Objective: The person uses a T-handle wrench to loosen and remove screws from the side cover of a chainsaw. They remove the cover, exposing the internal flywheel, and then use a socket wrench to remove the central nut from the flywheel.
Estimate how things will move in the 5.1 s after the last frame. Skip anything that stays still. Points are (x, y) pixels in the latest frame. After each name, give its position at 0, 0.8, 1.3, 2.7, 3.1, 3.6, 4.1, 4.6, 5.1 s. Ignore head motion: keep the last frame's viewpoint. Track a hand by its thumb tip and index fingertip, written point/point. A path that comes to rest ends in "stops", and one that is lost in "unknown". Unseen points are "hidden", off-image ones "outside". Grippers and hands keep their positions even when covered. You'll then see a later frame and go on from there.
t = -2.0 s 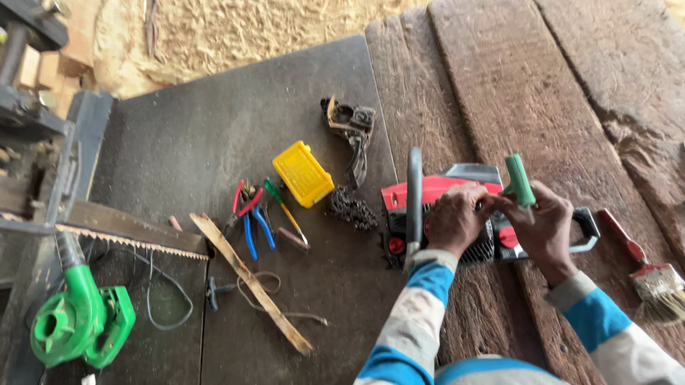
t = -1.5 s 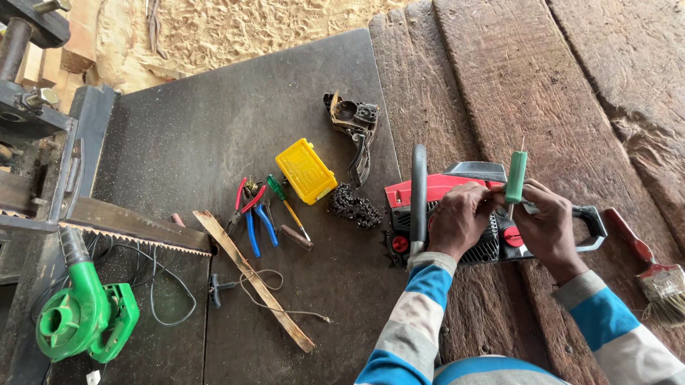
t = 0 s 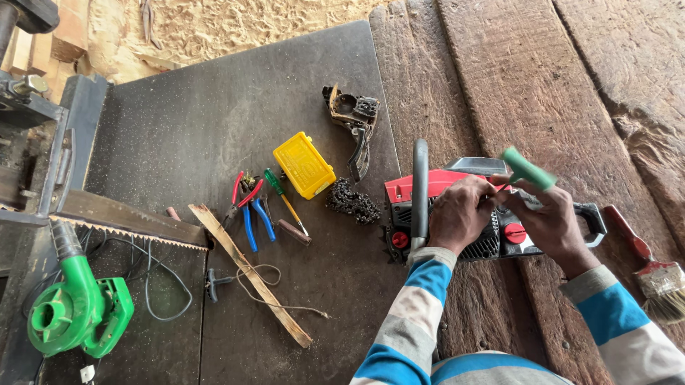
green T-handle wrench: (523, 171) (519, 176) (557, 186) (579, 142) (514, 118) (464, 114) (469, 129) (485, 91) (416, 152)
left hand: (504, 198)/(494, 194) (499, 195)/(484, 197) (506, 205)/(495, 189) (500, 198)/(496, 201) (387, 177)/(384, 174) (328, 193)/(327, 199) (348, 137)/(343, 141) (365, 146)/(367, 145) (413, 191)/(406, 184)
right hand: (503, 197)/(506, 175) (497, 196)/(504, 184) (501, 192)/(504, 180) (564, 173)/(558, 173) (506, 156)/(498, 157) (464, 146)/(463, 146) (469, 156)/(469, 161) (472, 124)/(467, 121) (414, 185)/(413, 176)

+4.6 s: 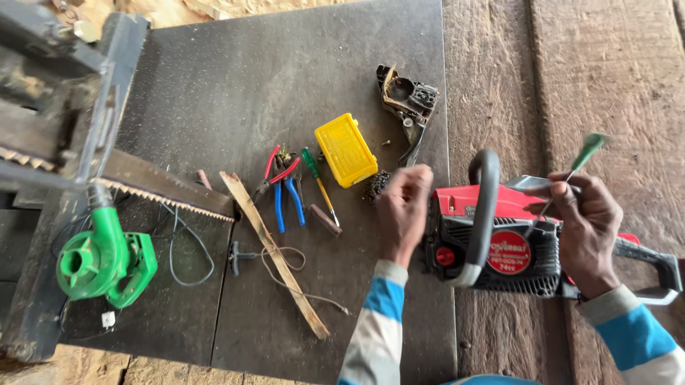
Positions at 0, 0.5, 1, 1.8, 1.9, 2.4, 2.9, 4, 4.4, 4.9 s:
green T-handle wrench: (588, 151) (490, 205) (457, 207) (459, 203) (460, 209) (442, 230) hidden (478, 198) (486, 200) (489, 195)
red and black chainsaw: (524, 242) (524, 242) (523, 263) (525, 261) (523, 258) (523, 258) (525, 255) (537, 243) (536, 240) (536, 230)
left hand: (426, 175)/(427, 172) (474, 247)/(466, 235) (453, 238)/(450, 230) (451, 234)/(452, 229) (452, 240)/(454, 229) (450, 237)/(450, 230) (453, 237)/(449, 232) (497, 259)/(460, 213) (493, 257)/(462, 210) (494, 256)/(462, 207)
right hand: (559, 185)/(552, 177) (476, 239)/(478, 230) (490, 242)/(479, 206) (485, 228)/(470, 213) (481, 232)/(470, 221) (418, 251)/(431, 222) (431, 207)/(462, 217) (453, 209)/(497, 212) (468, 208)/(494, 205) (474, 211)/(485, 199)

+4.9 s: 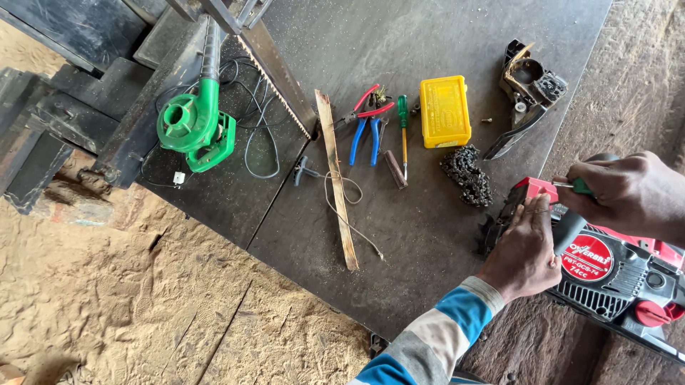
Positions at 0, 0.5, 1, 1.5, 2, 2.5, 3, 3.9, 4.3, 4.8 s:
green T-handle wrench: (580, 186) (588, 205) (593, 206) (591, 202) (564, 209) (559, 202) (569, 199) (579, 205) (565, 210) (580, 200)
red and black chainsaw: (595, 260) (600, 270) (587, 273) (581, 288) (578, 302) (577, 298) stops
left hand: (553, 252)/(541, 194) (554, 258)/(555, 199) (547, 255)/(545, 202) (546, 264)/(540, 209) (554, 224)/(560, 217) (550, 220)/(556, 211) (540, 216)/(551, 206) (554, 224)/(558, 213) (548, 225)/(550, 214) (549, 225)/(552, 214)
right hand: (556, 197)/(573, 190) (572, 218)/(573, 184) (607, 191)/(663, 172) (554, 217)/(609, 160) (602, 234)/(530, 189) (614, 227)/(535, 192) (597, 192)/(564, 170) (573, 192)/(600, 155) (592, 212)/(545, 202) (576, 225)/(618, 232)

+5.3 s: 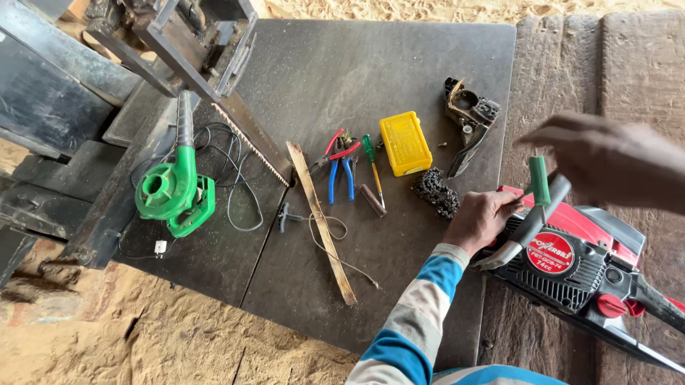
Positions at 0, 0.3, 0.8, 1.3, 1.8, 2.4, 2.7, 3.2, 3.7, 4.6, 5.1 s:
green T-handle wrench: (537, 182) (534, 183) (536, 182) (537, 180) (541, 181) (534, 180) (536, 183) (539, 190) (537, 196) (532, 183) hidden
left hand: (521, 205)/(520, 194) (520, 204)/(518, 196) (520, 203)/(519, 194) (522, 204)/(520, 196) (521, 207)/(517, 199) (523, 203)/(520, 194) (517, 209)/(512, 203) (526, 210)/(523, 198) (525, 209)/(519, 205) (533, 202)/(530, 185) (527, 192)/(518, 186)
right hand: (538, 168)/(521, 150) (541, 204)/(531, 179) (550, 192)/(566, 178) (549, 176)/(520, 176) (524, 194)/(510, 167) (530, 190)/(547, 194) (531, 205)/(508, 204) (528, 206)/(516, 181) (536, 183)/(618, 187) (571, 201)/(550, 220) (506, 202)/(502, 200)

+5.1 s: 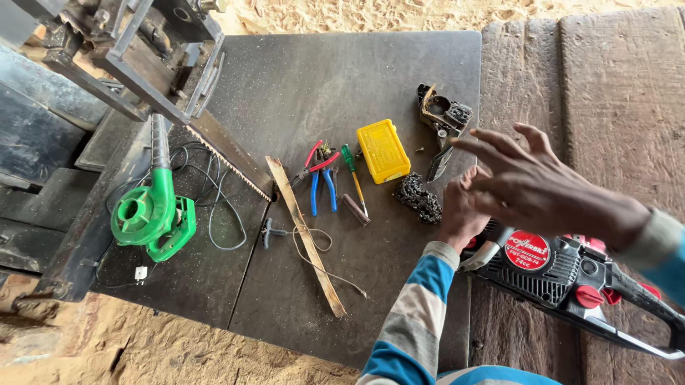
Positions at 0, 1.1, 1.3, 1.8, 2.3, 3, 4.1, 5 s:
green T-handle wrench: hidden (514, 188) (498, 184) (515, 187) (515, 182) (500, 176) (476, 164) (563, 154)
left hand: (502, 190)/(493, 183) (512, 200)/(512, 186) (507, 202)/(508, 194) (505, 197)/(510, 187) (519, 199)/(490, 196) (503, 199)/(493, 192) (486, 201)/(477, 201) (479, 209)/(474, 204)
right hand: (481, 201)/(478, 199) (553, 157)/(544, 164) (502, 172)/(487, 178) (555, 153)/(530, 155) (555, 171)/(537, 164) (590, 181)/(564, 173) (549, 198)/(533, 200) (530, 175)/(516, 187)

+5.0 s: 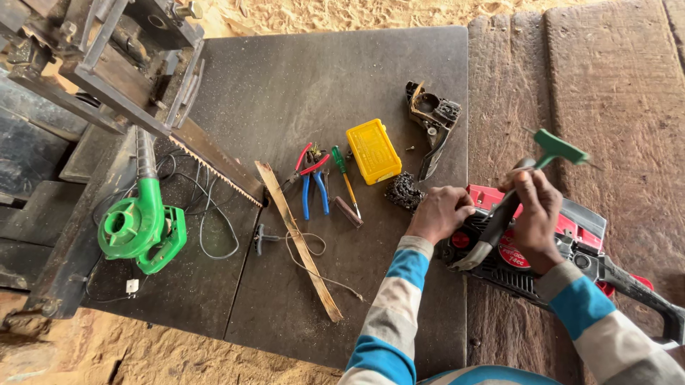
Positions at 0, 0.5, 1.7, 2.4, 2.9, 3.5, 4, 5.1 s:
green T-handle wrench: (554, 151) (581, 162) (591, 167) (590, 165) (592, 165) (596, 149) (576, 156) (590, 139)
red and black chainsaw: (533, 246) (534, 241) (534, 241) (532, 241) (534, 241) (529, 231) (525, 219) (526, 211)
left hand: (475, 208)/(470, 203) (477, 203)/(476, 199) (460, 186)/(464, 182) (480, 194)/(478, 185) (481, 204)/(480, 199) (374, 213)/(369, 205) (358, 180)/(351, 172) (418, 150)/(422, 145)
right hand: (523, 173)/(510, 186) (544, 176)/(526, 186) (558, 177)/(537, 186) (558, 177)/(539, 187) (557, 177)/(540, 186) (566, 165)/(549, 175) (561, 166)/(545, 179) (546, 156)/(531, 168)

